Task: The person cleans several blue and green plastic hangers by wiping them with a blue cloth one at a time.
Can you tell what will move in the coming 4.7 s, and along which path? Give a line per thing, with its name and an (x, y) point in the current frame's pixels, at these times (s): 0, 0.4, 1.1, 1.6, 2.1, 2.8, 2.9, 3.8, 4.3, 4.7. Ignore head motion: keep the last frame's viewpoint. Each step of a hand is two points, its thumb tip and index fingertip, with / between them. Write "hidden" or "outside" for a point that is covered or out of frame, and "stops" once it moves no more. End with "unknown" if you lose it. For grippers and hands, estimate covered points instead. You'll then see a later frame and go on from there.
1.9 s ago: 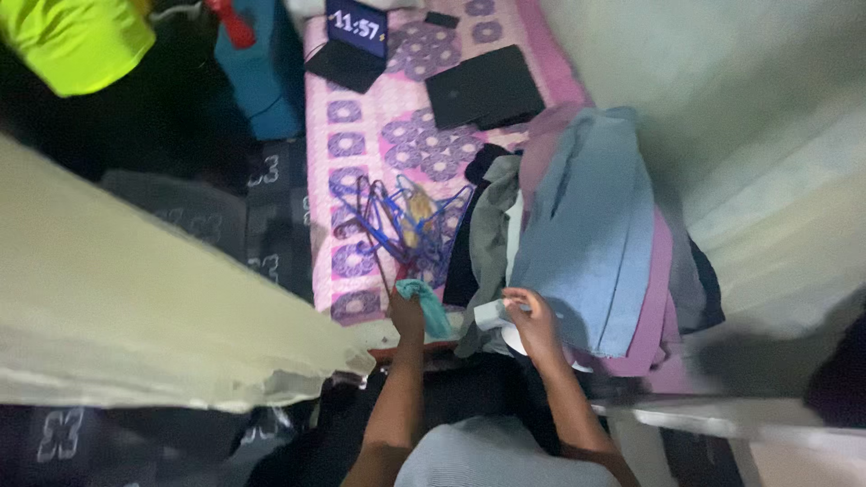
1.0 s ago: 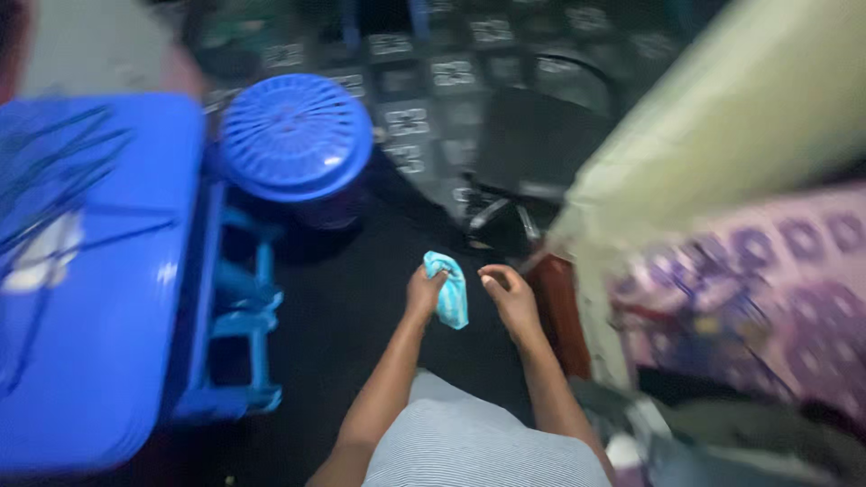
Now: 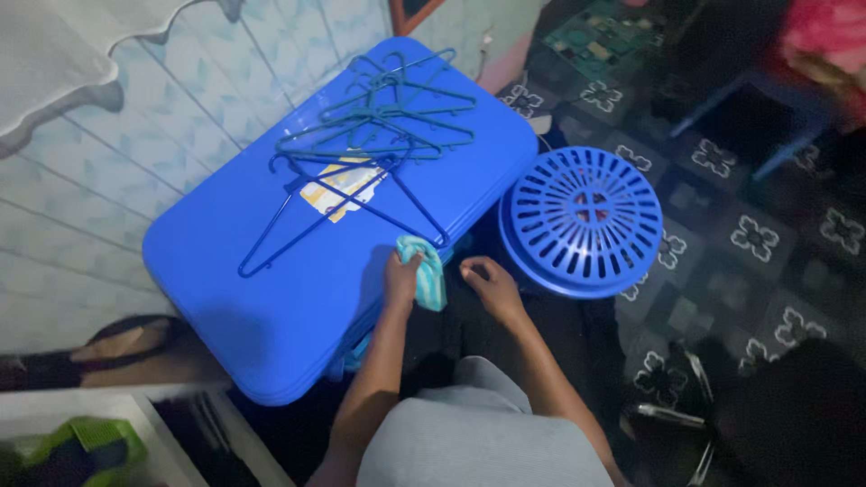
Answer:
light blue striped cloth: (424, 271) (384, 225) (366, 215) (318, 220) (330, 220) (398, 115) (450, 84) (670, 234) (797, 317) outside
blue plastic hanger: (379, 189) (379, 189) (369, 147) (360, 101) (360, 75) (461, 60) (493, 60) (721, 260) (842, 406) outside
blue plastic hanger: (309, 206) (309, 206) (328, 186) (294, 175) (305, 172) (305, 172) (305, 172) (305, 172) (305, 172) hidden
left hand: (421, 254)/(417, 252) (376, 211)/(355, 206) (351, 203)/(348, 197) (305, 209)/(301, 204) (320, 207)/(315, 200) (391, 114)/(374, 99) (441, 80)/(429, 62) (655, 218)/(687, 223) (821, 310)/(824, 298) outside
right hand: (465, 273)/(466, 267) (441, 208)/(442, 204) (404, 204)/(406, 172) (396, 169)/(401, 146) (388, 162)/(400, 106) (505, 120)/(502, 114) (527, 123)/(527, 115) (692, 300)/(702, 296) (789, 454)/(796, 448) outside

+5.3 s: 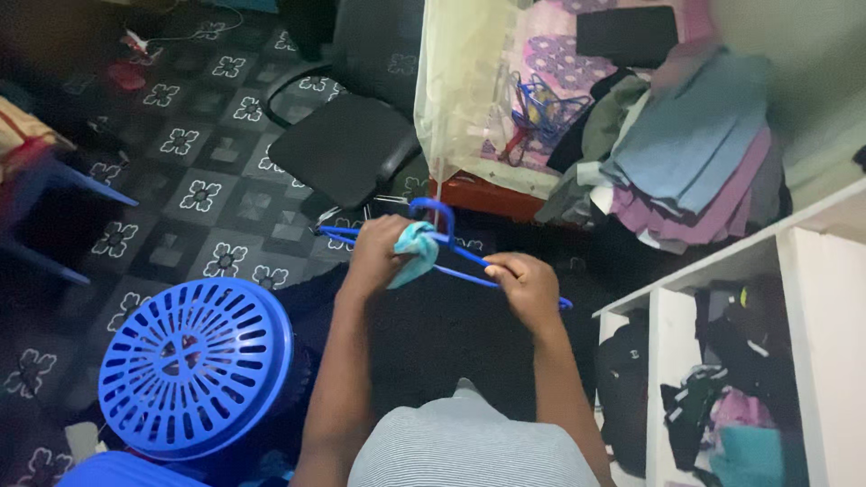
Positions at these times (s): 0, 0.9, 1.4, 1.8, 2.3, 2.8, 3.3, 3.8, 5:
light blue striped cloth: (414, 252) (347, 215) (350, 202) (380, 210) (398, 206) (419, 209) (473, 252) (460, 240) (488, 290)
blue plastic hanger: (442, 256) (444, 250) (456, 248) (500, 244) (512, 244) (496, 243) (502, 220) (490, 222) (601, 207)
left hand: (415, 256)/(417, 236) (325, 199)/(324, 181) (344, 191)/(351, 188) (379, 197)/(380, 192) (384, 192)/(390, 185) (405, 197)/(412, 186) (480, 240)/(483, 237) (466, 231)/(466, 224) (489, 297)/(496, 287)
right hand: (487, 269)/(488, 263) (508, 272)/(509, 266) (514, 282)/(514, 274) (566, 285)/(566, 281) (566, 293)/(562, 287) (551, 290)/(546, 287) (544, 282)/(542, 277) (532, 283)/(528, 276) (571, 289)/(562, 280)

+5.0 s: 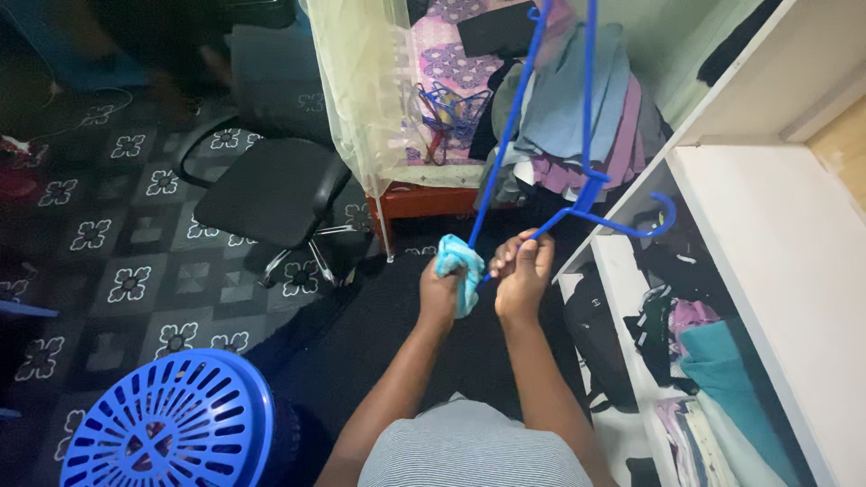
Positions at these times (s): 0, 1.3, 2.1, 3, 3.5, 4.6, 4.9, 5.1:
light blue striped cloth: (460, 269) (432, 267) (416, 251) (437, 258) (434, 247) (436, 258) (424, 262) (400, 233)
blue plastic hanger: (539, 162) (507, 262) (519, 271) (482, 267) (510, 275) (470, 259) (479, 276) (483, 271)
left hand: (462, 275)/(466, 263) (427, 262)/(437, 253) (414, 247)/(416, 237) (439, 252)/(440, 246) (425, 242)/(433, 232) (428, 253)/(434, 250) (425, 262)/(426, 245) (403, 230)/(400, 214)
right hand: (533, 240)/(523, 236) (459, 256)/(457, 253) (472, 255)/(478, 253) (477, 247)/(477, 248) (467, 251)/(471, 250) (477, 244)/(471, 248) (472, 250)/(476, 248) (468, 255)/(477, 251)

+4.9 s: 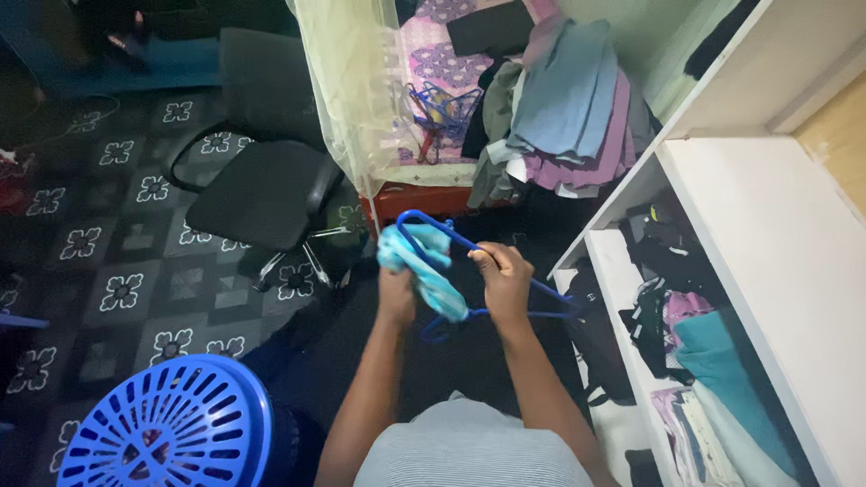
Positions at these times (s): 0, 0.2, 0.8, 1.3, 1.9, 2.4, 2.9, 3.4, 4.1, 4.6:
light blue striped cloth: (421, 264) (398, 236) (460, 278) (459, 278) (436, 272) (413, 271) (419, 266) (432, 258) (450, 271) (419, 257)
blue plastic hanger: (476, 277) (480, 272) (481, 267) (489, 266) (490, 258) (518, 257) (499, 258) (495, 254) (453, 283) (478, 263)
left hand: (422, 264)/(423, 247) (400, 232)/(397, 216) (465, 276)/(465, 267) (454, 279)/(462, 266) (431, 269)/(436, 258) (418, 261)/(417, 249) (404, 255)/(407, 241) (436, 253)/(437, 238) (451, 274)/(449, 260) (415, 266)/(401, 231)
right hand: (469, 252)/(473, 249) (465, 256)/(474, 252) (488, 249)/(487, 248) (502, 249)/(497, 252) (518, 250)/(510, 258) (565, 255)/(552, 257) (548, 269)/(531, 260) (537, 265)/(520, 258) (472, 274)/(470, 268) (495, 267)/(495, 262)

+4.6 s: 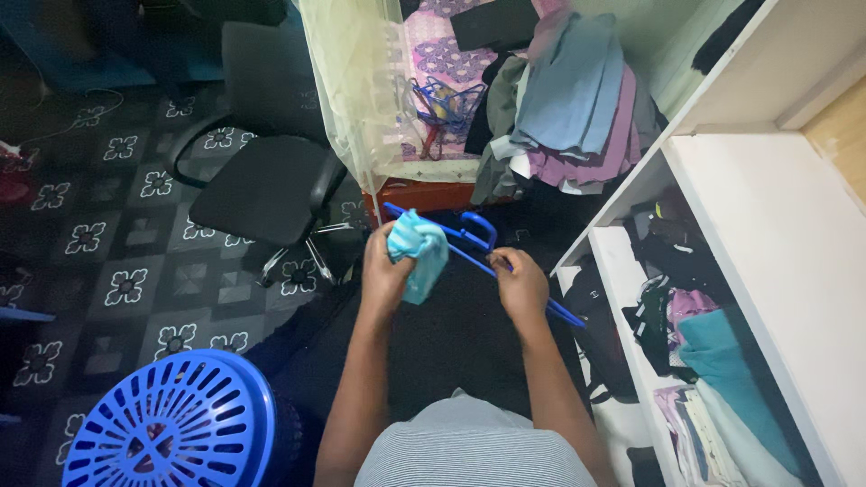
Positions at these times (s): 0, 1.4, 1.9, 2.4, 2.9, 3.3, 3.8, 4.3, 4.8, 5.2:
light blue striped cloth: (418, 250) (468, 246) (434, 254) (431, 256) (441, 238) (430, 266) (412, 262) (393, 251) (436, 228) (452, 253)
blue plastic hanger: (476, 256) (458, 285) (469, 271) (466, 274) (470, 284) (475, 277) (465, 251) (456, 263) (473, 287) (476, 282)
left hand: (414, 259)/(399, 224) (465, 258)/(457, 239) (435, 260)/(435, 237) (430, 263)/(429, 241) (441, 251)/(423, 209) (434, 256)/(439, 233) (400, 238)/(391, 206) (363, 232)/(373, 227) (443, 260)/(440, 247) (431, 257)/(439, 239)
right hand: (494, 259)/(494, 255) (481, 268)/(485, 275) (482, 263)/(483, 263) (484, 259)/(486, 264) (469, 273)/(471, 275) (468, 267)/(472, 269) (483, 252)/(489, 249) (481, 260)/(483, 260) (486, 268)/(482, 262) (481, 270)/(474, 268)

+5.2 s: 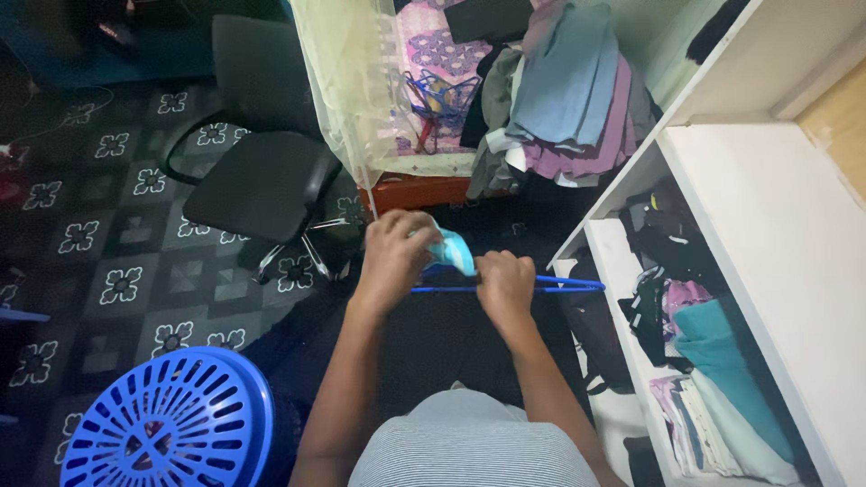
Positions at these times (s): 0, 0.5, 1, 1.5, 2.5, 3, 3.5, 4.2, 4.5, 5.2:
light blue striped cloth: (451, 250) (446, 274) (410, 262) (412, 264) (458, 274) (440, 294) (421, 268) (427, 288) (431, 273) (452, 291)
blue plastic hanger: (474, 280) (487, 275) (454, 274) (443, 245) (429, 232) (446, 230) (449, 229) (466, 225) (445, 225) (422, 230)
left hand: (429, 254)/(437, 235) (438, 274)/(446, 259) (378, 235)/(391, 227) (369, 239)/(387, 217) (450, 273)/(439, 246) (421, 287)/(422, 272) (370, 260)/(374, 251) (372, 265)/(372, 272) (399, 253)/(408, 257) (443, 271)/(438, 257)
right hand: (479, 268)/(472, 266) (474, 265)/(475, 268) (469, 267)/(463, 268) (471, 253)/(464, 252) (452, 254)/(457, 254) (471, 249)/(482, 249) (479, 248)/(488, 246) (492, 242)/(500, 243) (476, 248)/(477, 251) (458, 265)/(456, 255)

